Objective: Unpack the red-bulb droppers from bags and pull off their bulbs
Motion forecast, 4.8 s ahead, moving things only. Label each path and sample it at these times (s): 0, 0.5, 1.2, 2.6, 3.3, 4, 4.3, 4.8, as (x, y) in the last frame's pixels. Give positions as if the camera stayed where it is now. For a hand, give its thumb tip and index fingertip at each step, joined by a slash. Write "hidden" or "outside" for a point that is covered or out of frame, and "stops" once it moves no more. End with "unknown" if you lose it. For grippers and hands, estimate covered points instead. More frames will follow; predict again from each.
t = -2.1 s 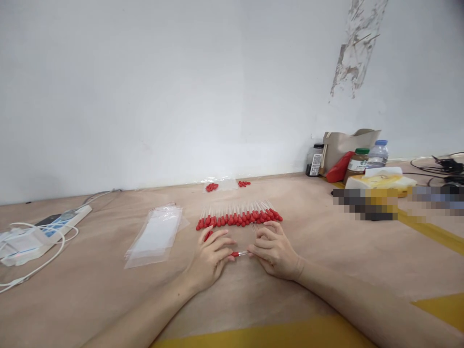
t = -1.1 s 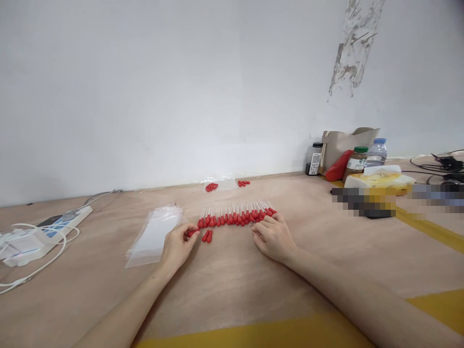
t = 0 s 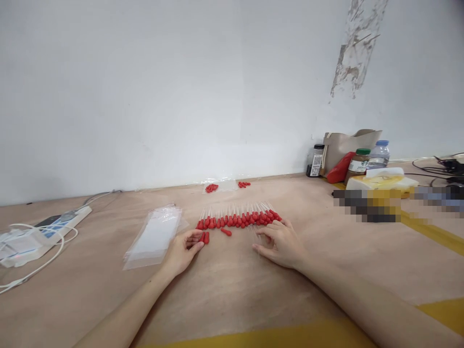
red rubber bulb: (226, 232) (221, 236) (195, 237) hidden (193, 237) stops
red rubber bulb: hidden hidden hidden (222, 232) (234, 248) (240, 258) (239, 259) (188, 222)
clear dropper tube: hidden hidden hidden (241, 234) (245, 250) (248, 257) (248, 258) (259, 222)
left hand: (204, 242)/(204, 234) (223, 241)/(221, 234) (199, 238)/(199, 233) (217, 236)/(221, 229) (237, 252)/(239, 246) (236, 258)/(236, 266) (232, 258)/(233, 264) (187, 225)/(191, 219)
right hand: (256, 245)/(258, 237) (256, 244)/(259, 239) (256, 244)/(259, 241) (257, 241)/(254, 217) (248, 250)/(247, 249) (253, 256)/(256, 259) (257, 254)/(259, 258) (267, 225)/(260, 221)

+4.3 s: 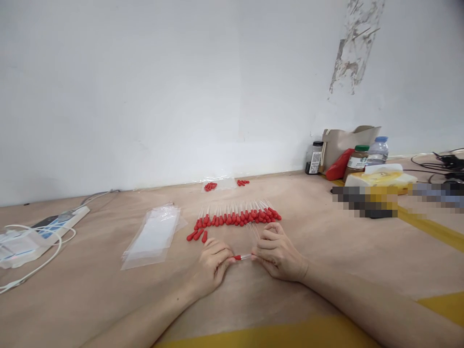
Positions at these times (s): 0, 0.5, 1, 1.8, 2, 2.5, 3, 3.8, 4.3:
red rubber bulb: (237, 257) (186, 221) (188, 229) (190, 234) (190, 233) (194, 238) hidden hidden hidden
clear dropper tube: (246, 256) (258, 221) hidden hidden hidden hidden hidden hidden hidden
red rubber bulb: hidden hidden hidden hidden hidden hidden hidden (199, 220) (216, 226)
left hand: (230, 257)/(232, 262) (185, 224)/(189, 218) (191, 232)/(187, 230) (191, 234)/(185, 235) (195, 236)/(189, 235) (195, 234)/(191, 233) (203, 223)/(198, 222) (209, 219)/(202, 225) (210, 230)/(210, 232)
right hand: (255, 253)/(258, 256) (265, 224)/(258, 220) (252, 235)/(253, 236) (248, 242)/(260, 238) (248, 241)/(262, 243) (250, 238)/(255, 236) (259, 229)/(260, 227) (257, 220)/(256, 201) (259, 217)/(255, 211)

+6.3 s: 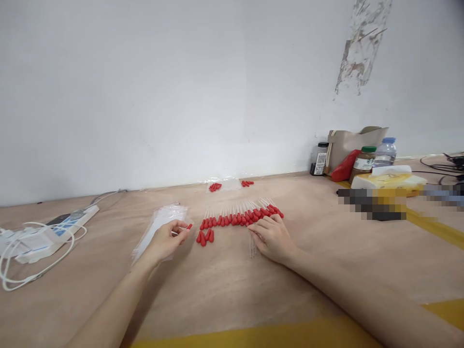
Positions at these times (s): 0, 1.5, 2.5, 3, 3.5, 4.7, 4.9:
red rubber bulb: (189, 227) (194, 238) stops
red rubber bulb: hidden hidden (233, 232) (238, 238) (241, 253) (191, 226) (192, 225)
clear dropper tube: hidden hidden (252, 221) (252, 240) (251, 251) (255, 242) hidden
left hand: (191, 231)/(189, 228) (240, 228)/(236, 220) (230, 235)/(232, 235) (239, 243)/(241, 233) (240, 255)/(239, 259) (195, 228)/(191, 227) (193, 228)/(189, 230)
right hand: (253, 231)/(249, 232) (257, 234)/(258, 233) (262, 225)/(262, 209) (254, 242)/(252, 242) (258, 249)/(262, 253) (259, 240)/(261, 234) (262, 234)/(264, 237)

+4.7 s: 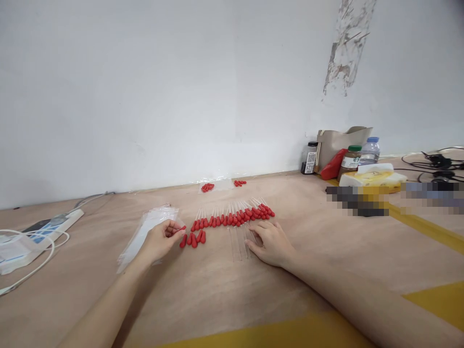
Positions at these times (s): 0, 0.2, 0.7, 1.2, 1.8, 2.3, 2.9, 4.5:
red rubber bulb: hidden hidden hidden hidden hidden (229, 234) (232, 247) (178, 234)
clear dropper tube: hidden hidden hidden hidden hidden (241, 234) (241, 247) (236, 240)
left hand: (185, 231)/(181, 230) (184, 230)/(179, 232) (188, 230)/(184, 237) (225, 217)/(219, 224) (227, 213)/(224, 219) (225, 238)/(228, 238) (228, 248)/(229, 253) (181, 228)/(178, 232)
right hand: (249, 240)/(252, 234) (253, 235)/(255, 237) (256, 240)/(248, 237) (260, 243)/(251, 240) (254, 232)/(253, 233) (249, 235)/(244, 228) (247, 246)/(247, 248) (236, 252)/(239, 244)

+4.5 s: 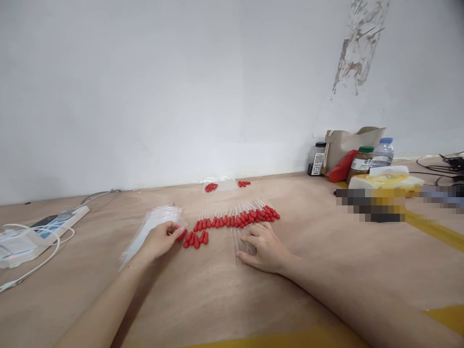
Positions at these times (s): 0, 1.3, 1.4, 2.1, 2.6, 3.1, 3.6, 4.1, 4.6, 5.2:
red rubber bulb: hidden hidden hidden (226, 227) (233, 232) (233, 232) (237, 237) (237, 242) (209, 238) (209, 238)
clear dropper tube: hidden hidden hidden (240, 213) (245, 217) (255, 224) (250, 238) (248, 242) (260, 225) hidden
left hand: (183, 227)/(181, 231) (235, 235)/(233, 235) (240, 225)/(234, 225) (227, 230)/(225, 235) (236, 231)/(231, 239) (231, 236)/(231, 238) (238, 241)/(241, 233) (228, 240)/(232, 244) (183, 226)/(180, 225) (204, 233)/(201, 239)
right hand: (240, 255)/(243, 246) (255, 232)/(257, 234) (255, 231)/(257, 234) (256, 229)/(256, 235) (260, 228)/(254, 232) (272, 211)/(267, 204) (253, 240)/(249, 239) (262, 239)/(258, 242) (268, 229)/(263, 231) (256, 236)/(256, 237)

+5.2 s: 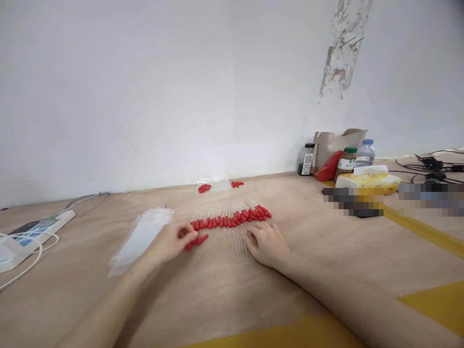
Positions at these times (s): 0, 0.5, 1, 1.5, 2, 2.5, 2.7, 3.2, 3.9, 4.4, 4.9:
red rubber bulb: hidden hidden (243, 215) (230, 200) (226, 235) (229, 245) (230, 249) (216, 243) (176, 230) (177, 228) hidden
clear dropper tube: hidden hidden hidden (245, 194) (238, 231) (239, 246) (239, 248) (246, 240) (251, 239) hidden hidden
left hand: (197, 234)/(193, 240) (224, 243)/(228, 246) (250, 216)/(248, 213) (233, 200)/(233, 200) (220, 240)/(222, 235) (230, 246)/(233, 246) (229, 249)/(229, 253) (218, 246)/(220, 251) (179, 232)/(173, 232) (188, 226)/(183, 230) (196, 228)/(190, 228)
right hand: (248, 235)/(248, 236) (257, 233)/(251, 231) (262, 231)/(252, 228) (261, 218)/(259, 212) (243, 235)/(240, 226) (243, 245)/(242, 245) (244, 247)/(244, 249) (254, 237)/(253, 241) (258, 232)/(255, 236) (253, 234)/(252, 236) (260, 227)/(254, 230)

